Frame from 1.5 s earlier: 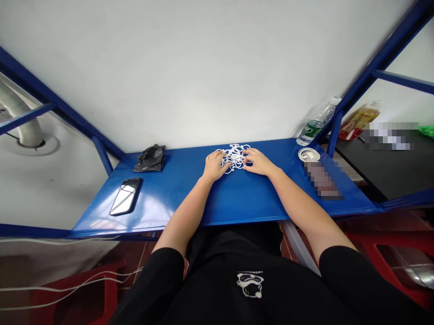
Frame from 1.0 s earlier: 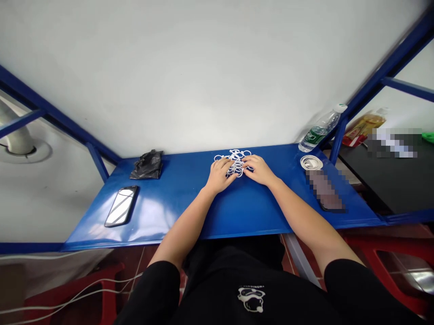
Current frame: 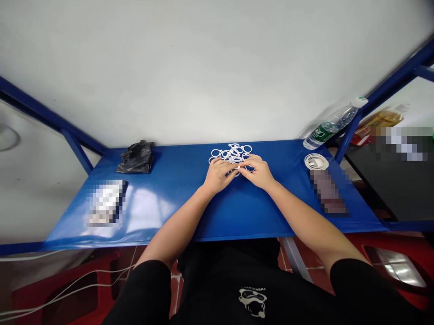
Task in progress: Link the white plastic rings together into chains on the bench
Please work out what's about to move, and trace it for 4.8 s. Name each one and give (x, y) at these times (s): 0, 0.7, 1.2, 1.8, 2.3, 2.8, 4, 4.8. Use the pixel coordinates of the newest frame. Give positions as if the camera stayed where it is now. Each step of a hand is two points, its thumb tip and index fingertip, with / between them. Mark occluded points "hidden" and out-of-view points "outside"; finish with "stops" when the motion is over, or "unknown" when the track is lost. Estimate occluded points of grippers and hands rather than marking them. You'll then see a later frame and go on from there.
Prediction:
white plastic ring: (236, 171) (240, 179) (241, 178) (240, 196) (240, 202) (245, 210) stops
white plastic ring: hidden hidden hidden (250, 165) (250, 165) (242, 168) (235, 175) (246, 189)
left hand: (237, 169)/(239, 166) (237, 170)/(238, 170) (237, 168)/(236, 170) (238, 183)/(239, 186) (239, 188)/(242, 190) (235, 169)/(237, 165) (230, 173)/(231, 172) (243, 185)/(246, 186)
right hand: (238, 167)/(238, 167) (241, 170)/(234, 171) (240, 168)/(233, 170) (251, 157)/(247, 153) (249, 161)/(248, 156) (245, 163)/(242, 164) (237, 171)/(233, 174) (246, 161)/(246, 158)

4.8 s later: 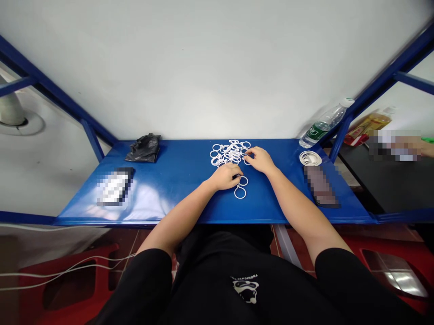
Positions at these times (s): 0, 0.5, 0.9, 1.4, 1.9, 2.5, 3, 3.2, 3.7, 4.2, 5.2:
white plastic ring: (247, 160) (246, 162) (238, 171) (236, 166) (238, 164) (236, 165) (237, 168) (236, 169) (247, 166) (247, 175) (247, 175)
white plastic ring: hidden hidden hidden hidden hidden hidden hidden hidden (216, 160) (216, 163) (231, 163)
left hand: (240, 177)/(243, 179) (236, 167)/(238, 162) (239, 173)/(238, 168) (235, 164)/(234, 166) (235, 163)/(233, 165) (235, 162)/(233, 164) (238, 166)/(237, 167) (236, 168)/(236, 170) (218, 153)/(215, 153) (215, 155)/(211, 160) (230, 161)/(229, 162)
right hand: (244, 157)/(244, 155) (242, 159)/(243, 160) (242, 164)/(239, 162) (238, 163)/(235, 161) (236, 164)/(231, 163) (236, 166)/(231, 161) (243, 165)/(238, 165) (241, 165)/(237, 167) (246, 161)/(244, 164) (242, 161)/(246, 168) (233, 166)/(232, 166)

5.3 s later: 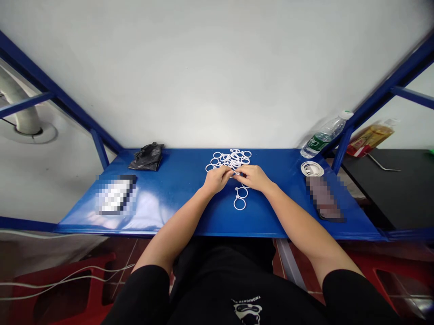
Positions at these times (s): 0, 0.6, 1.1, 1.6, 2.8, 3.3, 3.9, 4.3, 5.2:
white plastic ring: (233, 173) (236, 175) (236, 175) (238, 175) (232, 190) stops
white plastic ring: hidden hidden hidden (217, 170) (234, 172) (236, 173) (240, 175) (250, 173) (235, 214)
left hand: (232, 171)/(230, 172) (234, 173)/(231, 174) (234, 173)/(232, 174) (217, 163)/(217, 162) (233, 170)/(234, 171) (235, 173)/(236, 173) (238, 175)/(239, 175) (219, 163)/(220, 163) (223, 171)/(223, 171)
right hand: (234, 175)/(234, 175) (241, 173)/(238, 175) (243, 172)/(238, 174) (245, 172)/(237, 172) (234, 173)/(229, 169) (238, 173)/(231, 174) (242, 172)/(237, 175) (249, 167)/(244, 170) (235, 173)/(233, 171)

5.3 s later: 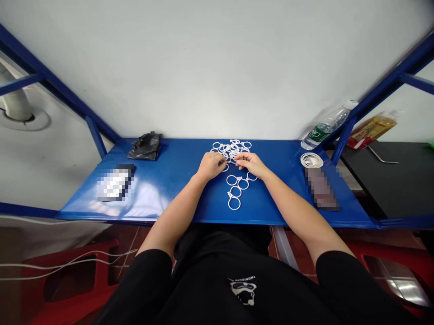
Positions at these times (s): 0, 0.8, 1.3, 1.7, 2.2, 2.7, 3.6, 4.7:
white plastic ring: (224, 166) (229, 165) (231, 164) (234, 167) (236, 167) (238, 170) (239, 176) (239, 176)
white plastic ring: hidden hidden hidden hidden hidden hidden (219, 160) (233, 164)
left hand: (225, 161)/(224, 164) (227, 160)/(230, 159) (231, 164)/(232, 164) (234, 166)/(232, 167) (234, 166)/(231, 169) (238, 172)/(233, 171) (219, 159)/(220, 158) (235, 164)/(232, 166)
right hand: (235, 162)/(233, 160) (234, 164)/(231, 160) (235, 166)/(232, 165) (237, 168)/(235, 169) (238, 168)/(232, 167) (240, 168)/(237, 169) (240, 170)/(232, 171) (237, 165)/(231, 160)

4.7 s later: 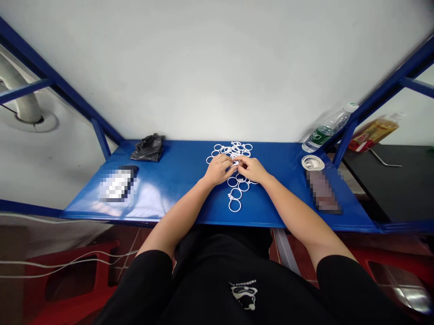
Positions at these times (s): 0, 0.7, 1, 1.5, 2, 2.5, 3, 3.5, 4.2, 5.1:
white plastic ring: (235, 165) (237, 168) (237, 168) (238, 167) (241, 173) (238, 181) (238, 181) (238, 181) (238, 181) hidden
white plastic ring: (210, 160) (210, 160) (210, 160) (210, 160) (211, 160) (214, 156) (236, 167) (238, 168) (237, 169) hidden
white plastic ring: hidden hidden hidden hidden hidden hidden hidden hidden (224, 160) (231, 167)
left hand: (236, 166)/(234, 168) (237, 166)/(235, 169) (237, 167)/(236, 168) (237, 166)/(236, 167) (213, 159)/(215, 155) (216, 154)/(215, 155) (236, 164)/(236, 166) (237, 166)/(236, 167) (227, 160)/(226, 159) (233, 162)/(232, 163)
right hand: (238, 167)/(232, 162) (240, 167)/(237, 168) (240, 167)/(237, 167) (242, 165)/(237, 165) (242, 168)/(235, 169) (234, 171)/(231, 170) (239, 166)/(238, 169) (240, 167)/(238, 170) (243, 167)/(238, 165) (235, 168)/(235, 167)

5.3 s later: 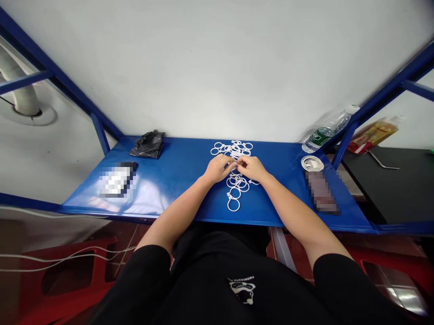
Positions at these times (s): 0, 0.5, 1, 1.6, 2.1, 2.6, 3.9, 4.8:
white plastic ring: (234, 163) (232, 163) (232, 164) (236, 162) (234, 171) (233, 173) hidden hidden
white plastic ring: hidden hidden hidden hidden hidden (230, 157) (231, 166) (239, 167)
left hand: (234, 163)/(234, 162) (227, 163)/(233, 160) (227, 163)/(233, 162) (230, 164)/(235, 157) (229, 164)/(232, 162) (229, 159)/(231, 159) (225, 163)/(231, 164) (235, 171)/(238, 171)
right hand: (236, 166)/(238, 167) (236, 166)/(238, 166) (236, 167)/(238, 168) (240, 160)/(240, 162) (236, 168)/(235, 171) (237, 165)/(233, 162) (232, 168)/(234, 171) (245, 161)/(240, 158)

